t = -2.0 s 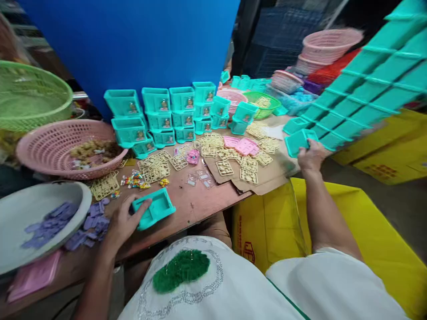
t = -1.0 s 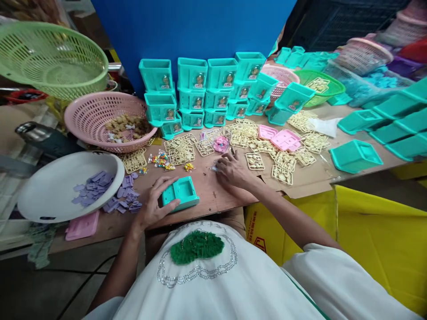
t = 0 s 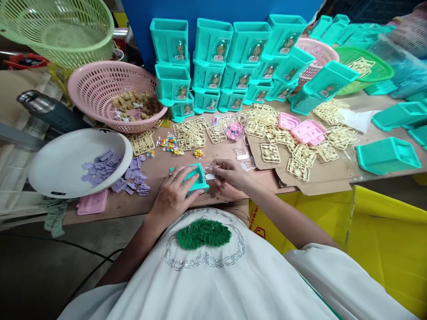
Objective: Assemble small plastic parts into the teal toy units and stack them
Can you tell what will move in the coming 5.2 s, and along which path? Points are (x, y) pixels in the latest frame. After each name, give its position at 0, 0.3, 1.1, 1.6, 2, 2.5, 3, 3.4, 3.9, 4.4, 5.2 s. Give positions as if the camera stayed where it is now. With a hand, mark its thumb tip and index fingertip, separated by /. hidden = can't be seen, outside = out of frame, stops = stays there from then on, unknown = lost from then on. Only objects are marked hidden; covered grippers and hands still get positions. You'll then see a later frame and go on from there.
teal plastic toy housing: (191, 179) (192, 178) (191, 178) (189, 182) (190, 180) (190, 181) (189, 180) (189, 180) (190, 179) (191, 178) (203, 190)
clear plastic window cover: (209, 173) (209, 173) (210, 175) (210, 174) (210, 174) (210, 174) (211, 173) (212, 172) (213, 171) (198, 174) (213, 190)
small tan animal figurine: hidden hidden hidden hidden hidden (135, 102) (198, 171) (198, 173) (199, 174) (199, 173) (212, 186)
left hand: (201, 189)/(203, 176) (202, 190)/(204, 174) (202, 189)/(204, 168) (193, 190)/(164, 168) (195, 191)/(165, 167) (193, 190)/(168, 167) (194, 190)/(173, 164) (194, 190)/(173, 165) (193, 189)/(172, 163) (193, 190)/(172, 165) (189, 190)/(184, 177)
right hand: (208, 168)/(213, 172) (207, 171)/(210, 173) (203, 171)/(210, 173) (191, 127)/(198, 126) (130, 113)/(135, 111) (122, 101)/(129, 101) (196, 172)/(196, 173) (193, 173)/(197, 178) (216, 157)/(215, 163) (207, 177)/(196, 175) (204, 181)/(205, 181)

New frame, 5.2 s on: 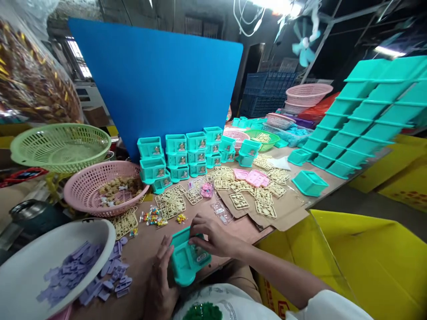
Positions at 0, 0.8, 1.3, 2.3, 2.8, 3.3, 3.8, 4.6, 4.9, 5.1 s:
teal plastic toy housing: (189, 255) (165, 168) (153, 156) stops
teal plastic toy housing: (310, 184) (310, 184) (310, 184) (303, 177) (305, 172) (255, 200) (177, 244) (173, 243) (172, 244) (170, 244)
clear plastic window cover: (199, 252) (175, 168) (169, 164) (161, 158) stops
small tan animal figurine: (198, 250) (175, 166) (169, 162) (162, 157) stops
right hand: (187, 243)/(190, 244) (171, 161)/(172, 165) (153, 154)/(151, 151) (297, 176)/(300, 171) (301, 177)/(301, 174) (195, 235)/(187, 230) (193, 238)/(181, 225) (128, 196)/(128, 196) (132, 198)/(130, 196) (120, 198)/(119, 194)

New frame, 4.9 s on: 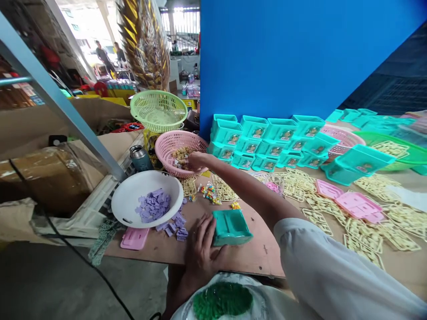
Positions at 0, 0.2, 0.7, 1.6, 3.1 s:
teal plastic toy housing: (231, 228) (231, 228) (241, 237) (240, 229) (248, 232)
clear plastic window cover: (290, 229) (290, 229) (290, 229) (290, 229) (269, 219)
small tan animal figurine: hidden (189, 158) (231, 219) (241, 221) (250, 228)
left hand: (223, 242)/(215, 219) (219, 242)/(215, 221) (231, 221)/(225, 210) (239, 237)/(242, 223) (247, 227)/(245, 219)
right hand: (195, 168)/(193, 166) (191, 165)/(190, 162) (237, 233)/(232, 227) (239, 226)/(236, 229) (263, 219)/(262, 220)

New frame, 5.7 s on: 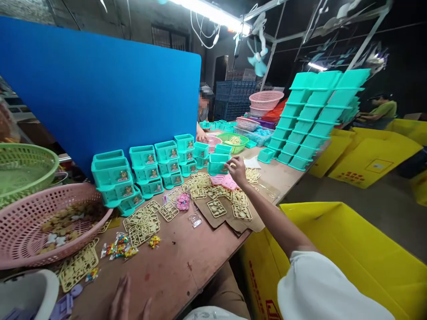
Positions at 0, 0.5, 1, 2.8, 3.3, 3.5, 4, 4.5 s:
teal plastic toy housing: (219, 164) (212, 164) (210, 166) (211, 169) stops
teal plastic toy housing: (267, 155) (267, 155) (267, 155) (267, 155) (268, 154) (268, 153) (255, 154) (162, 255)
right hand: (224, 162)/(226, 165) (215, 166)/(216, 169) (213, 168)/(214, 170) (223, 166)/(220, 164) (263, 156)/(264, 153) (261, 154)/(262, 153) (251, 156)/(250, 151) (171, 246)/(159, 230)

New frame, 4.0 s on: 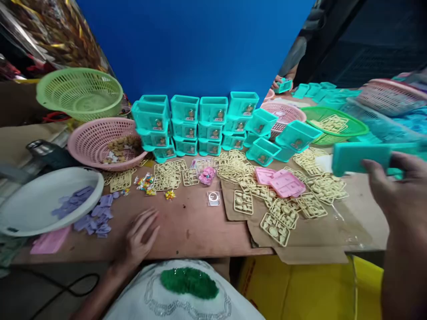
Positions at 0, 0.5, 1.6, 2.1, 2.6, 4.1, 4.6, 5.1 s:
teal plastic toy housing: (370, 159) (146, 221) (147, 215) (139, 216) (126, 221) (151, 214) (145, 228) (141, 221)
clear plastic window cover: (213, 198) (213, 198) (213, 198) (213, 198) (213, 198) (213, 199) (177, 202) (162, 214)
small tan animal figurine: hidden hidden hidden (125, 153) (113, 190) hidden hidden hidden
left hand: (156, 225)/(160, 211) (148, 220)/(164, 202) (150, 228)/(151, 206) (142, 231)/(146, 210) (110, 195)/(119, 185) (157, 226)/(163, 215) (149, 212)/(158, 198) (152, 208)/(157, 200)
right hand: (357, 160)/(364, 149) (164, 218)/(164, 194) (127, 156)/(124, 157) (128, 154)/(129, 154) (100, 184)/(117, 185) (206, 202)/(206, 196) (179, 210)/(165, 201) (141, 221)/(157, 219)

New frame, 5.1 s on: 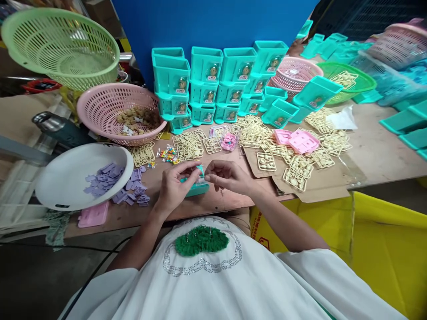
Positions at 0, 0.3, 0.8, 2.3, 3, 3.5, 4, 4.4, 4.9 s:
clear plastic window cover: (204, 177) (210, 171) (210, 173) (209, 173) (208, 173) (209, 172) (209, 176) (197, 175) (202, 179)
left hand: (203, 170)/(202, 163) (201, 177)/(201, 165) (204, 187)/(206, 173) (203, 187)/(206, 172) (204, 188)/(206, 168) (204, 186)/(205, 171) (196, 187)/(185, 160) (197, 189)/(180, 162) (194, 190)/(181, 168)
right hand: (202, 179)/(207, 180) (206, 171)/(214, 175) (207, 174)/(209, 173) (204, 171)/(208, 175) (202, 170)/(206, 174) (199, 172)/(207, 174) (209, 168)/(210, 174) (202, 184)/(193, 173) (204, 178)/(200, 161)

